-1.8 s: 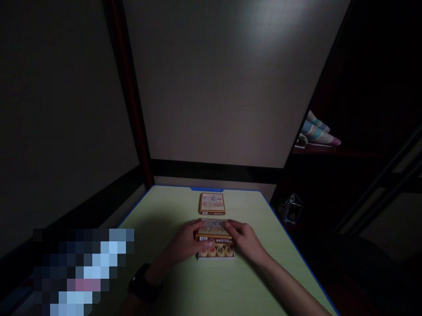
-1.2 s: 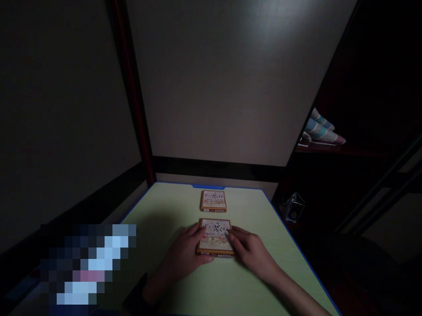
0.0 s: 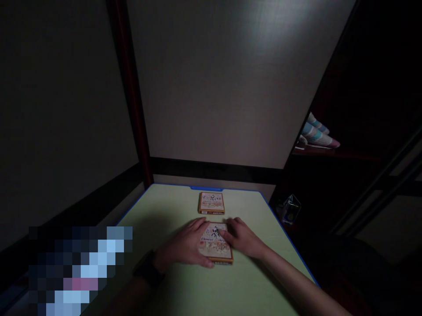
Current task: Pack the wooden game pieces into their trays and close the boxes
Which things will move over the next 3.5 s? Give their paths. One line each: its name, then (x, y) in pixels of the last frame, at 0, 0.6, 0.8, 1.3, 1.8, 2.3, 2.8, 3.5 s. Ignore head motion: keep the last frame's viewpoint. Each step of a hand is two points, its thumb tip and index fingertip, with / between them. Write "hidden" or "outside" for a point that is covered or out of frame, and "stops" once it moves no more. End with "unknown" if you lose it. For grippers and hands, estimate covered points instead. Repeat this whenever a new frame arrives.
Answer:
printed orange-edged box lid: (215, 242) (215, 242) (215, 241) (216, 234) (213, 215) (213, 199) (212, 199) (213, 204)
left hand: (209, 270)/(211, 224) (208, 269)/(213, 225) (207, 269)/(213, 226) (206, 227)/(202, 214) (210, 213)/(207, 211) (205, 198)/(203, 202) (201, 199)/(203, 200) (206, 211)/(207, 204)
right hand: (220, 231)/(222, 225) (219, 226)/(225, 223) (216, 226)/(224, 222) (221, 222)/(225, 216) (220, 211)/(221, 208) (223, 197)/(220, 196) (222, 198)/(221, 196) (218, 216)/(221, 203)

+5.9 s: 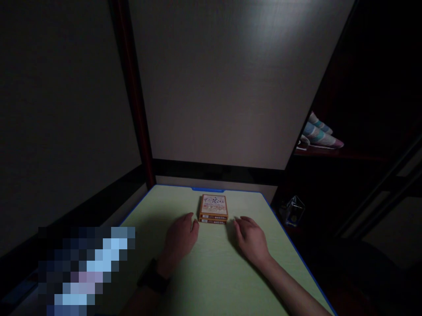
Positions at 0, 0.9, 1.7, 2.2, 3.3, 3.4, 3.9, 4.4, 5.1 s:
printed orange-edged box lid: (214, 206) (214, 206) (214, 206) (214, 206) (201, 204) (196, 205) (192, 206) (190, 206) (237, 199)
left hand: (195, 223)/(196, 220) (209, 260)/(208, 267) stops
right hand: (234, 224)/(233, 227) (217, 258)/(222, 264) (230, 216)/(232, 218) (215, 202)/(222, 206) (206, 198)/(208, 205) (202, 198)/(206, 204) (191, 233)/(188, 193) (189, 228)/(184, 193) (231, 210)/(232, 191)

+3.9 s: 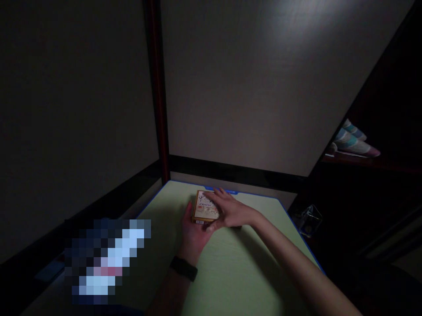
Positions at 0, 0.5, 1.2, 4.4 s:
printed orange-edged box lid: (209, 207) (208, 207) (255, 204) (261, 221)
white tray of wooden game pieces: hidden hidden (207, 208) (188, 197)
right hand: (207, 235)/(204, 193) (205, 230)/(200, 192) (246, 214)/(248, 194) (184, 194)/(182, 195)

